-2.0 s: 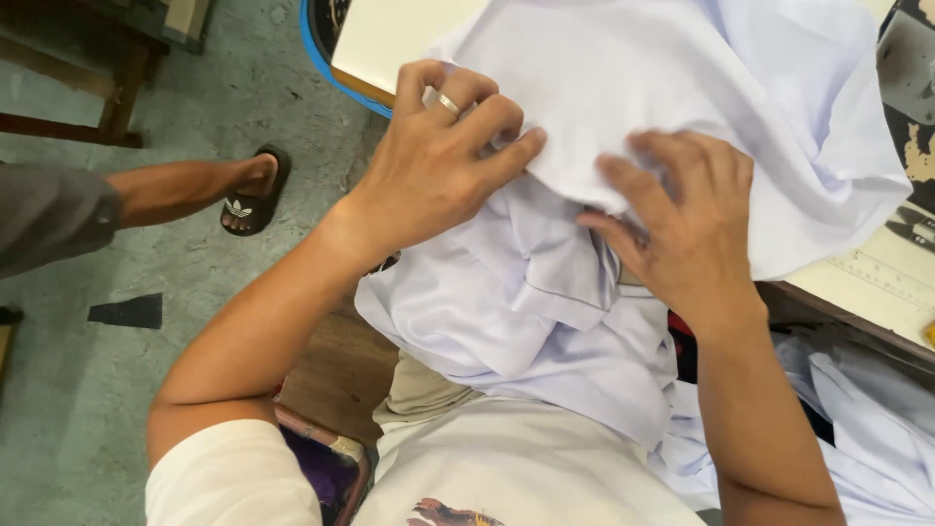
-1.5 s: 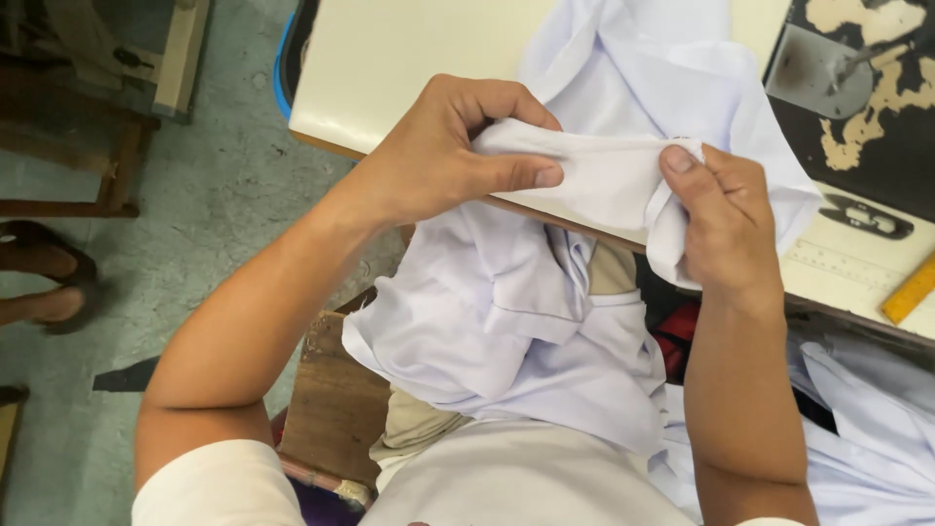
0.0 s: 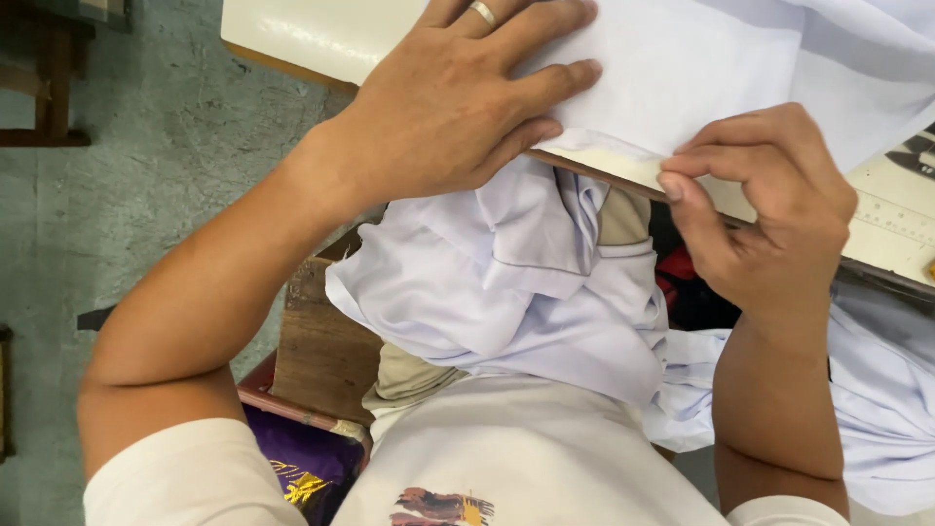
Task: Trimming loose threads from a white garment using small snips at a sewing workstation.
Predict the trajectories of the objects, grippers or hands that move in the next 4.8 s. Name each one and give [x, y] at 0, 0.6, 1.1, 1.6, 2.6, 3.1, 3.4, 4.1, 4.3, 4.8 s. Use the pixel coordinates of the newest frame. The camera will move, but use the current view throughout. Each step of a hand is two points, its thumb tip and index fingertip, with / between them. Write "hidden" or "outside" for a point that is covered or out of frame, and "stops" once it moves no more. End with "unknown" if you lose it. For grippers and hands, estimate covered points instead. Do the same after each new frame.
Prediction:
white garment piece: [723, 70] [790, 35] [808, 29] [819, 47] [693, 101] [631, 106] [634, 123] [645, 136] [640, 139] [656, 152]
left hand: [564, 130]/[585, 71] [664, 98]/[655, 120] [671, 136]/[676, 125] [701, 108]/[669, 141] unknown
right hand: [661, 160]/[667, 161] [709, 127]/[715, 116] [725, 104]/[734, 119] [732, 126]/[744, 130] [701, 154]/[732, 120] [582, 185]/[604, 178] [590, 204]/[600, 196] [608, 210]/[620, 214] [612, 223]/[624, 222] [603, 227]/[611, 224]

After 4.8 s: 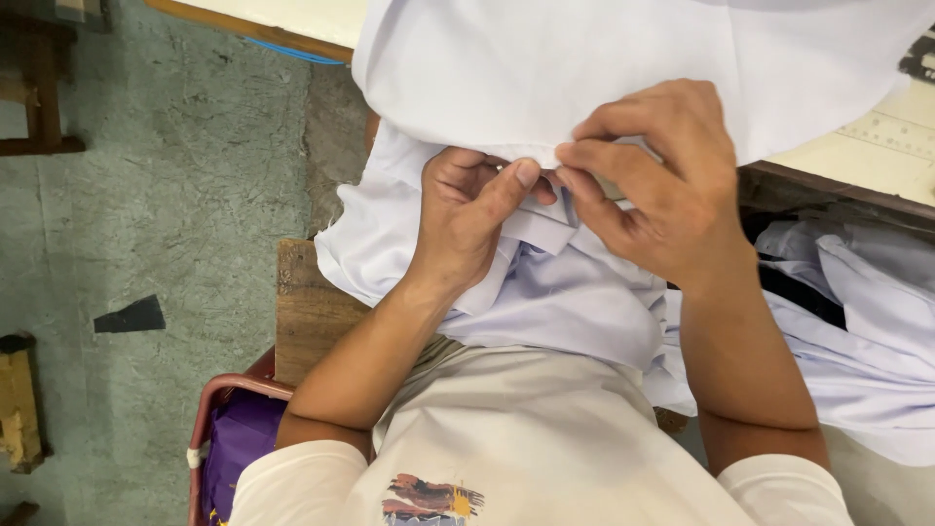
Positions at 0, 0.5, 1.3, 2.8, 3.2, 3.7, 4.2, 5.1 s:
white garment piece: [614, 66] [608, 74] [611, 86] [597, 74] [625, 74] [617, 65] [598, 94] [607, 122]
left hand: [534, 167]/[542, 167] [534, 171]/[537, 180] [534, 177]/[545, 182] [466, 138]/[481, 137] [479, 153]/[516, 179] [432, 134]/[453, 112] [591, 185]/[586, 177] [570, 211]/[594, 244]
right hand: [565, 158]/[573, 153] [590, 165]/[600, 165] [618, 177]/[626, 175] [626, 161]/[657, 97] [563, 171]/[573, 167] [578, 166]/[584, 173] [709, 192]/[710, 189] [604, 212]/[614, 225]

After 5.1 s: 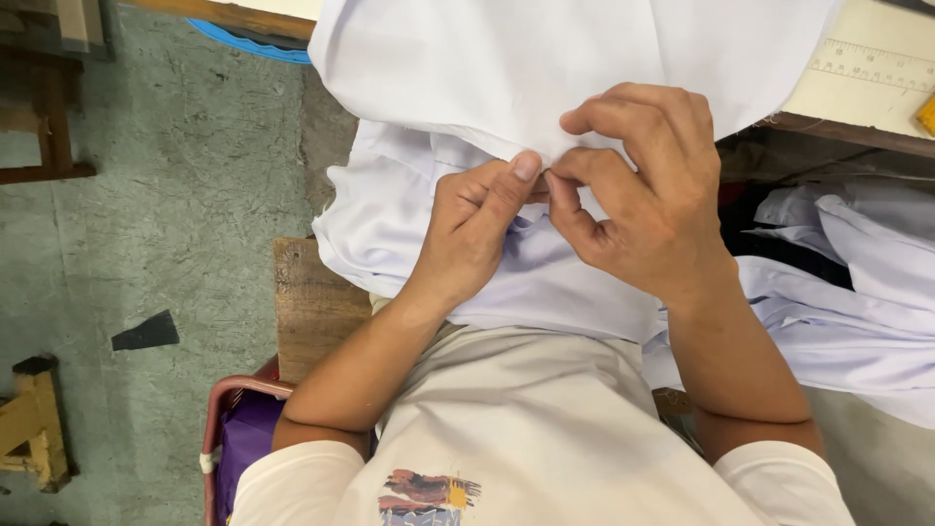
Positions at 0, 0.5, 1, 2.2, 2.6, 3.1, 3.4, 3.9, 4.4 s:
white garment piece: [555, 66] [556, 70] [560, 76] [566, 74] [567, 71] [581, 75] [556, 63] [538, 72] [552, 74]
left hand: [529, 160]/[561, 197] [525, 165]/[548, 210] [546, 166]/[549, 191] [568, 152]/[511, 168] [563, 157]/[518, 171] [555, 159]/[531, 157] [500, 136]/[484, 94] [608, 175]/[593, 146] [620, 179]/[588, 115]
right hand: [561, 157]/[573, 170] [549, 165]/[557, 168] [609, 184]/[615, 179] [654, 189]/[660, 186] [655, 175]/[657, 173] [689, 184]/[692, 177] [704, 118]/[704, 127] [693, 92]/[693, 95] [790, 233]/[757, 254]

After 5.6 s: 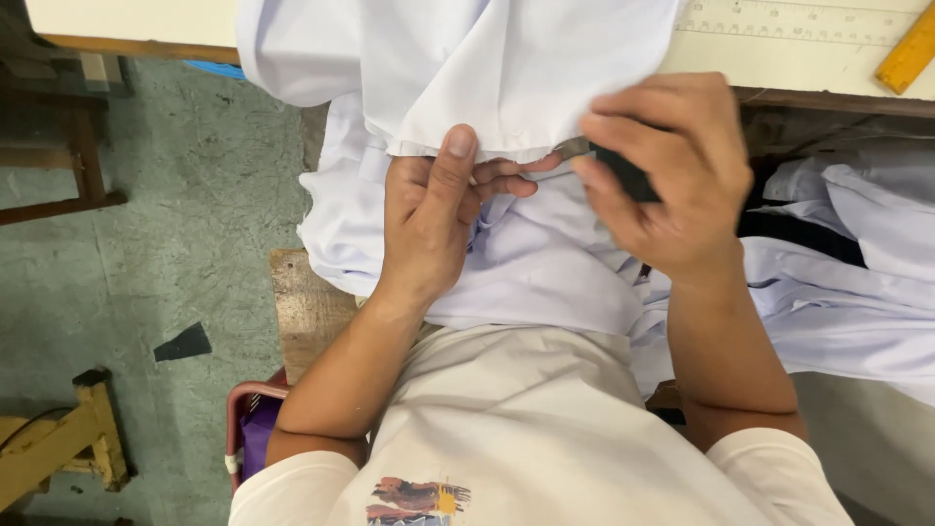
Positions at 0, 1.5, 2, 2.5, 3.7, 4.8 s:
white garment piece: [460, 70] [466, 51] [452, 25] [423, 35] [421, 44] outside
left hand: [465, 134]/[517, 168] [525, 168]/[479, 126] [457, 151]/[416, 90] [427, 152]/[389, 91] [413, 153]/[377, 74] [400, 129]/[385, 94]
right hand: [584, 150]/[592, 128] [596, 198]/[610, 189] [586, 155]/[598, 141] [538, 191]/[546, 177] [536, 168]/[552, 144] [433, 23]/outside

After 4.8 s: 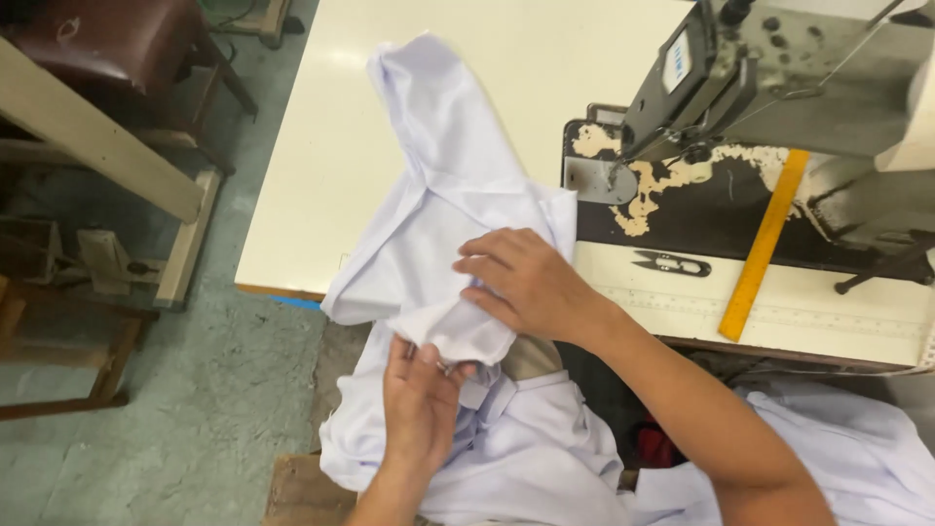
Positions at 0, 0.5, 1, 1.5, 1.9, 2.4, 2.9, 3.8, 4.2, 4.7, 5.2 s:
white garment piece: [446, 226] [443, 222] [475, 197] [465, 196] [469, 210] [467, 215] [469, 211] [463, 241] [465, 252] stops
left hand: [436, 345]/[426, 324] [465, 327]/[459, 298] [450, 300]/[444, 300] [447, 313]/[447, 316] [483, 354]/[490, 355] [468, 354]/[474, 354] [478, 346]/[484, 349] [455, 323]/[449, 348] [448, 324]/[453, 337] [426, 326]/[434, 295] [476, 333]/[467, 325]
right hand: [464, 292]/[461, 267] [456, 255]/[455, 210] [469, 217]/[491, 176] [479, 193]/[513, 199] [505, 191]/[492, 191] [479, 212]/[481, 199] [509, 184]/[493, 140] [493, 327]/[497, 318] [519, 336]/[524, 331] [500, 321]/[503, 308] [487, 314]/[483, 308]

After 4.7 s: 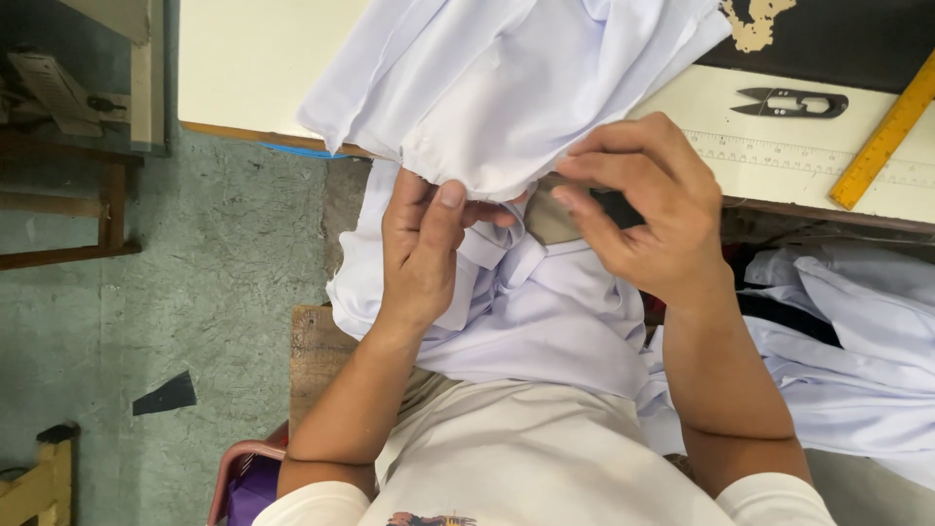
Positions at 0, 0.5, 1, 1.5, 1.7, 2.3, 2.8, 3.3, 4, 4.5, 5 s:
white garment piece: [511, 80] [510, 83] [510, 90] [509, 93] [516, 93] [518, 101] [504, 102] [500, 106] [493, 114] [491, 119] [480, 103]
left hand: [453, 187]/[462, 141] [519, 195]/[506, 185] [504, 194]/[492, 215] [500, 196]/[482, 218] [508, 200]/[485, 220] [511, 204]/[497, 220] [490, 207]/[502, 191] [499, 214]/[507, 211] [485, 223]/[462, 276] [487, 227]/[528, 241] [465, 200]/[477, 174]
right hand: [556, 181]/[563, 163] [536, 170]/[532, 161] [571, 192]/[578, 190] [570, 195]/[573, 190] [555, 196]/[560, 199] [575, 213]/[585, 206] [567, 202]/[581, 179] [595, 198]/[605, 187] [625, 197]/[630, 192] [623, 207]/[632, 209] [577, 168]/[569, 142]

